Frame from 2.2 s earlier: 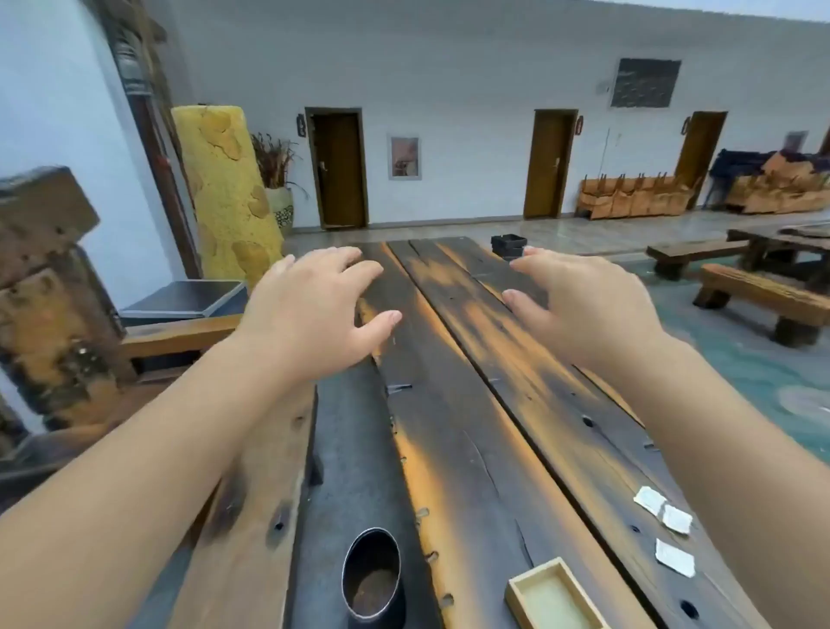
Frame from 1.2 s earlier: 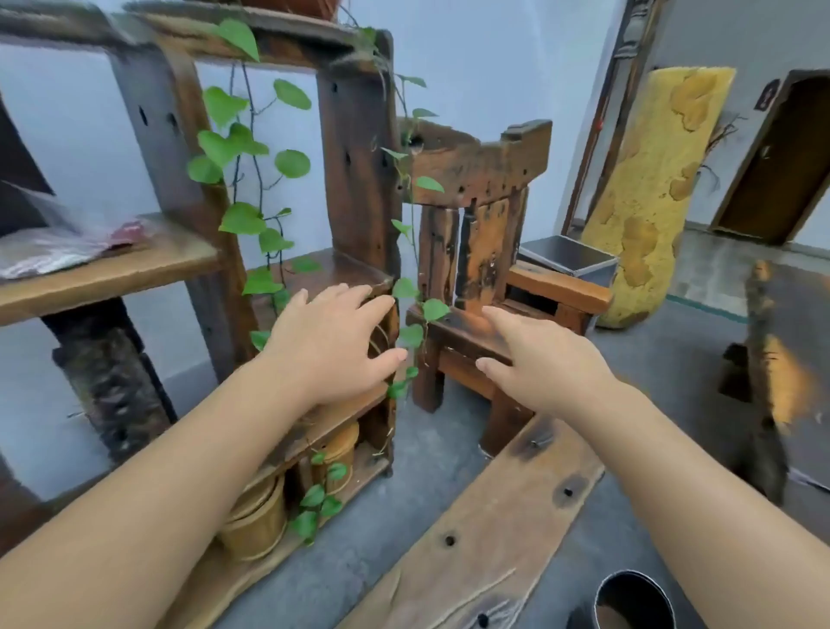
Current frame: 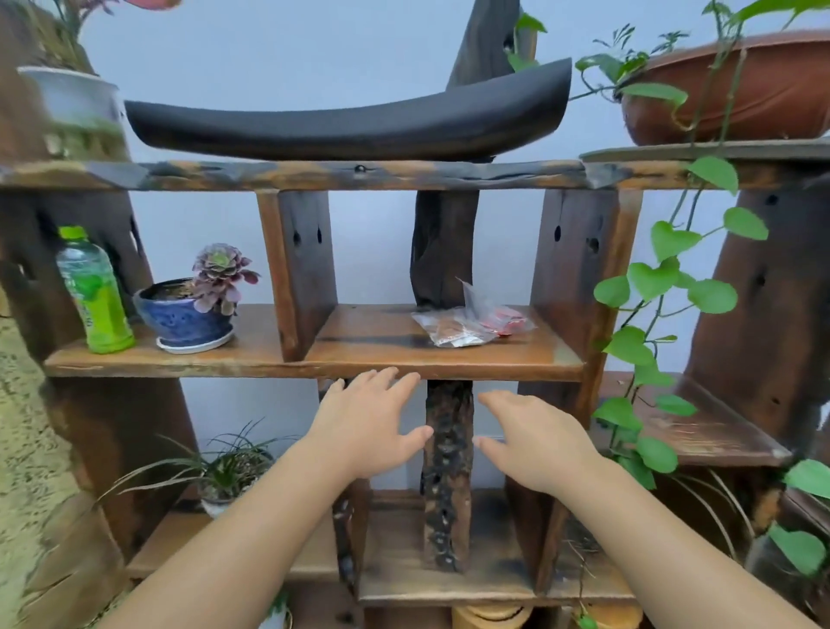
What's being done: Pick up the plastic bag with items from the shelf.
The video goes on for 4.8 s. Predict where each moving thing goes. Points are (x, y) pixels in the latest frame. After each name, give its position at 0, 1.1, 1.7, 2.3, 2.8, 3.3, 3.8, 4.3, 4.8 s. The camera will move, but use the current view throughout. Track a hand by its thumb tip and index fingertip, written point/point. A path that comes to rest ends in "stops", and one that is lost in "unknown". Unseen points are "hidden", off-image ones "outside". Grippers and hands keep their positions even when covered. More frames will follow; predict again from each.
clear zip bag for red packets: (494, 316) (483, 315) (445, 309) (441, 299) (408, 348) (357, 498) (402, 597) outside hidden
clear zip bag for white and brown packets: (450, 328) (451, 324) (453, 337) (451, 335) (407, 335) (359, 472) (407, 567) outside hidden
bunch of red packets: (506, 322) (496, 326) (446, 317) (443, 317) (403, 372) (344, 533) outside outside hidden
bunch of white and brown packets: (453, 332) (457, 330) (456, 341) (453, 340) (399, 328) (352, 464) (404, 560) outside hidden
left hand: (433, 423)/(418, 366) (450, 328)/(448, 312) (428, 295)/(429, 304) (441, 319)/(437, 307) (406, 361)/(414, 352) (351, 516)/(355, 485) (390, 612)/(401, 581) outside unknown
right hand: (472, 429)/(474, 382) (481, 317)/(488, 317) (449, 305)/(454, 308) (437, 317)/(445, 320) (400, 353)/(417, 344) (346, 526)/(355, 499) (397, 628)/(402, 598) outside unknown

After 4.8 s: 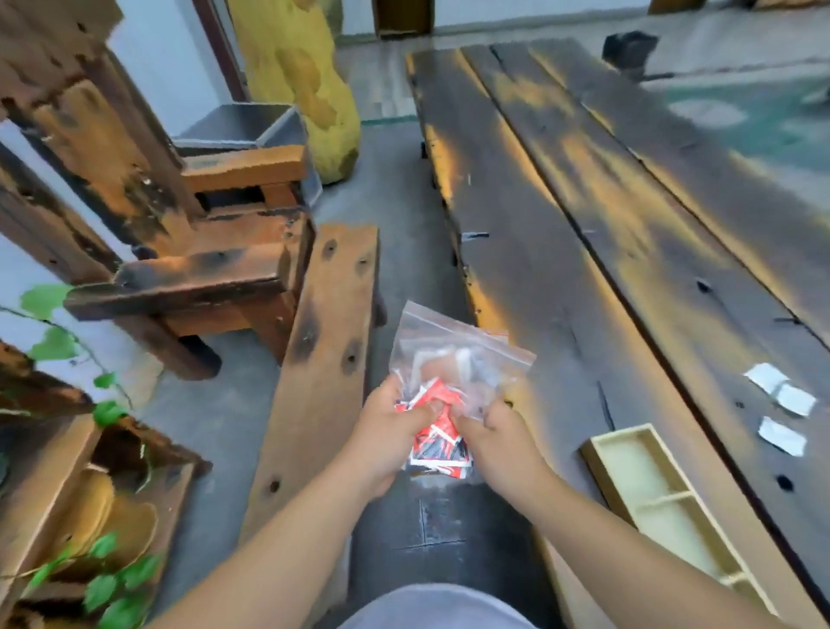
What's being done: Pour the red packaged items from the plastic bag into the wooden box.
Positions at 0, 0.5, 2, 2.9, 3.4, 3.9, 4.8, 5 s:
clear zip bag for red packets: (449, 392) (595, 364) (562, 328) (575, 384) (569, 383) (570, 376) (583, 380) (586, 383)
clear zip bag for white and brown packets: (446, 371) (604, 355) (571, 349) stops
bunch of red packets: (437, 429) (568, 378) (547, 325) hidden hidden hidden (577, 378) (584, 381)
bunch of white and brown packets: (442, 367) (604, 348) (570, 347) stops
left hand: (438, 408)/(436, 382) (581, 367)/(588, 357) (592, 317)/(603, 303) (595, 382)/(586, 379) (570, 376)/(572, 379) (576, 376)/(572, 372) (588, 351)/(582, 343) (584, 356)/(583, 353)
right hand: (448, 408)/(440, 412) (583, 374)/(585, 368) (587, 332)/(584, 336) (582, 385)/(575, 381) (567, 386)/(558, 382) (566, 376)/(569, 371) (618, 415)/(620, 417) (616, 413)/(624, 414)

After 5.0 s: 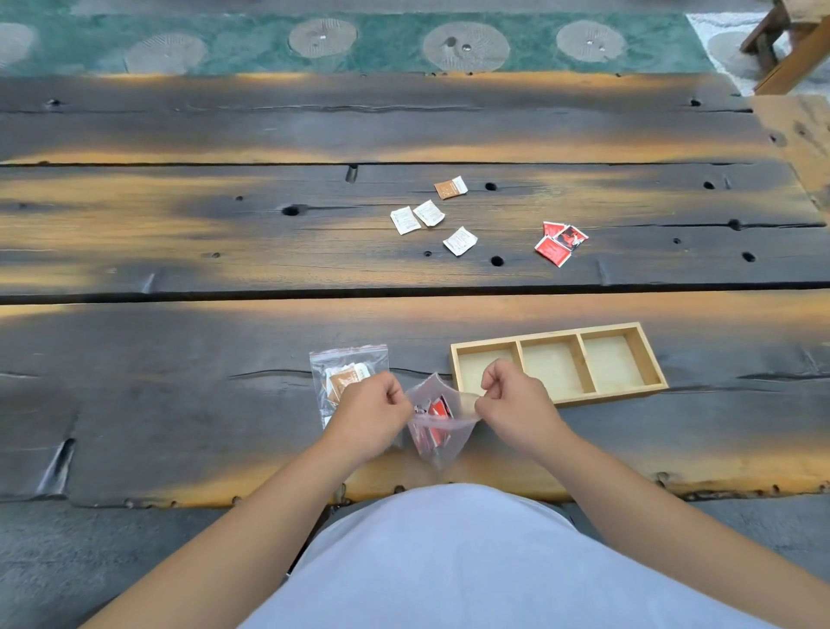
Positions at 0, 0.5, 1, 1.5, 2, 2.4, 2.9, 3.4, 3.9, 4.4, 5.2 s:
clear zip bag for red packets: (438, 420) (436, 435) (440, 433) (438, 442) (496, 380) (512, 393) (525, 398) (513, 372) (516, 369) (512, 367) (529, 379)
bunch of red packets: (434, 421) (431, 428) (438, 427) (444, 431) (477, 414) (502, 440) (508, 431) (497, 404) (496, 392) (492, 383) (493, 362)
left hand: (399, 406)/(399, 409) (403, 420)/(403, 415) (402, 424)/(404, 410) (375, 416)/(389, 392) (474, 419)/(474, 387) (506, 439)/(517, 417) (514, 420)/(520, 399) (501, 382)/(511, 395) (497, 370)/(514, 379) (496, 370)/(513, 372) (499, 384)/(514, 381)
right hand: (481, 401)/(483, 393) (464, 398)/(485, 418) (472, 394)/(464, 399) (470, 401)/(466, 405) (523, 369)/(527, 360) (519, 422)/(525, 389) (529, 405)/(522, 406) (514, 369)/(510, 390) (519, 361)/(509, 374) (528, 364)/(518, 352) (557, 378)/(534, 360)

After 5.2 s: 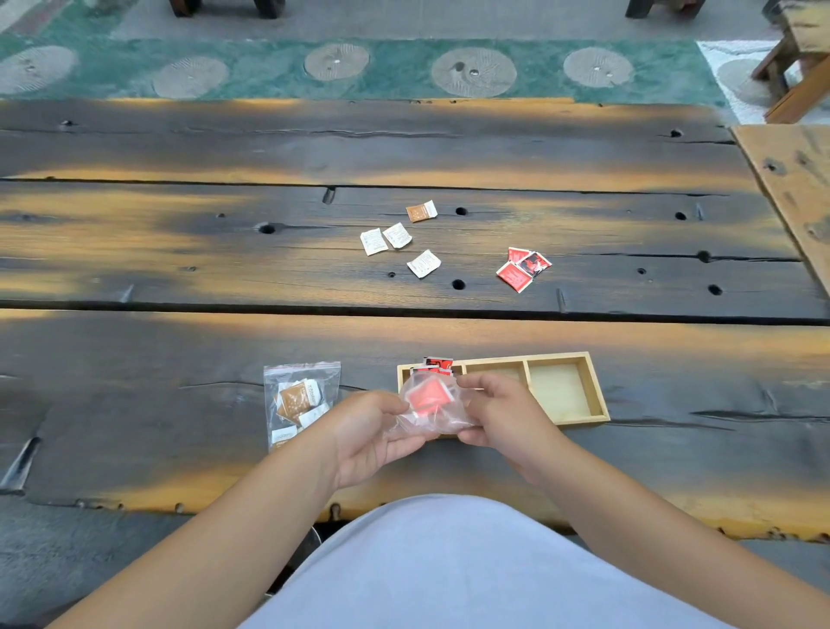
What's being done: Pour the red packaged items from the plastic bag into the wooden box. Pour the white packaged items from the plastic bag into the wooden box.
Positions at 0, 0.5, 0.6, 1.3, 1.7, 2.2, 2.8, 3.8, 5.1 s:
clear zip bag for red packets: (432, 406) (441, 416) (439, 423) (473, 416) (594, 402) (640, 413) (625, 407) (648, 410) (648, 410)
clear zip bag for white and brown packets: (301, 402) (301, 402) (301, 402) (301, 402) (301, 402) (301, 402) (301, 402) (301, 402) (309, 417)
bunch of white and brown packets: (300, 406) (300, 406) (300, 406) (300, 406) (300, 406) (300, 406) (300, 406) (300, 406) (306, 425)
single red packet: hidden hidden (502, 401) (502, 401) (502, 401) (502, 401) (502, 401) (492, 402) (414, 388)
left hand: (408, 409)/(428, 407) (427, 434)/(435, 396) (426, 443)/(438, 412) (459, 378)/(466, 377) (578, 333)/(579, 333) (613, 352)/(614, 354) (553, 338)/(546, 317) (417, 415)/(425, 393) (290, 364)/(269, 358)
right hand: (469, 406)/(452, 386) (476, 428)/(449, 399) (477, 439)/(452, 414) (523, 457)/(510, 413) (646, 461)/(643, 452) (708, 467)/(704, 466) (661, 414)/(676, 400) (498, 393)/(493, 395) (354, 413)/(352, 401)

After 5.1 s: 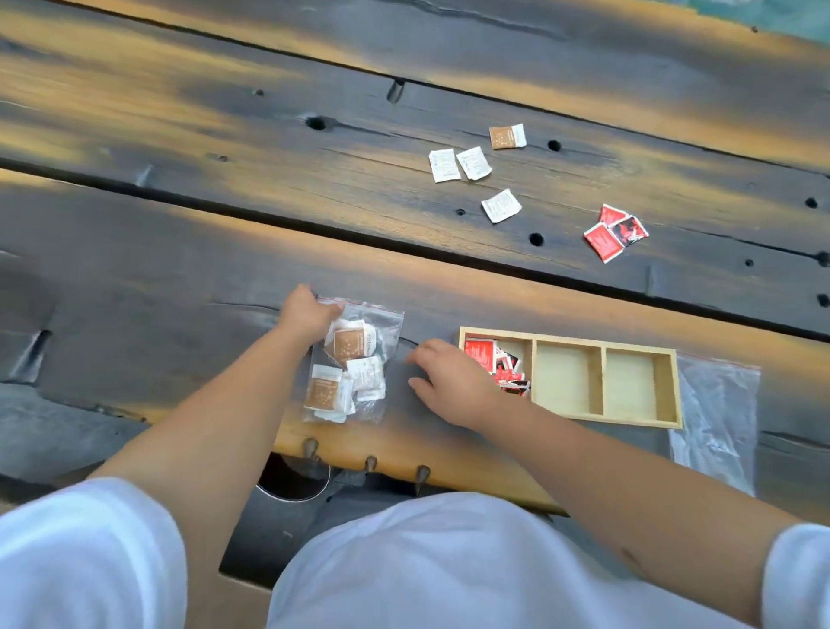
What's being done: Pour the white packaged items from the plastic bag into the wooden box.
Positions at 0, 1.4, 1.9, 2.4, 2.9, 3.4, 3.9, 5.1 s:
clear zip bag for white and brown packets: (350, 362) (388, 421) (392, 430) (409, 430) (393, 446) (391, 437) (385, 445) (589, 427)
bunch of white and brown packets: (346, 370) hidden hidden (398, 434) (394, 432) (391, 431) (380, 429) (582, 482)
left hand: (340, 303)/(314, 289) (383, 386)/(380, 404) (384, 414)/(391, 421) (366, 410)/(365, 422) (383, 429)/(385, 437) (353, 417)/(362, 417) (342, 442)/(329, 440) (593, 455)/(590, 402)
right hand: (415, 378)/(410, 361) (382, 408)/(380, 422) (391, 409)/(391, 423) (427, 407)/(429, 431) (404, 430)/(399, 445) (443, 422)/(449, 435) (454, 439)/(455, 443) (617, 445)/(634, 400)

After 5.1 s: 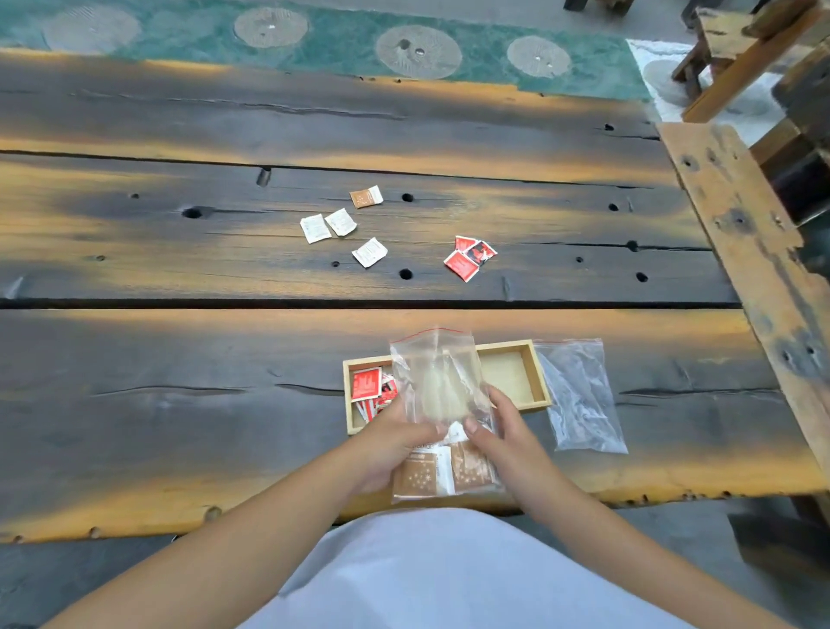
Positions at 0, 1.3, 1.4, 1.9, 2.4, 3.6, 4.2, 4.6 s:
clear zip bag for white and brown packets: (441, 415) (462, 393) (463, 388) (458, 383) (466, 387) (535, 427) (667, 392) (650, 387)
bunch of white and brown packets: (445, 466) (466, 403) (465, 392) (454, 366) (454, 365) hidden hidden hidden
left hand: (447, 438)/(443, 395) (452, 391)/(469, 419) (448, 380)/(467, 410) (441, 378)/(458, 390) (455, 394)/(464, 388) (502, 359)/(507, 370) (642, 338)/(643, 333) (606, 329)/(596, 308)
right hand: (460, 423)/(475, 382) (473, 388)/(465, 407) (474, 377)/(465, 398) (476, 378)/(463, 376) (488, 392)/(472, 364) (570, 457)/(563, 381) (710, 442)/(711, 447) (698, 419)/(711, 425)

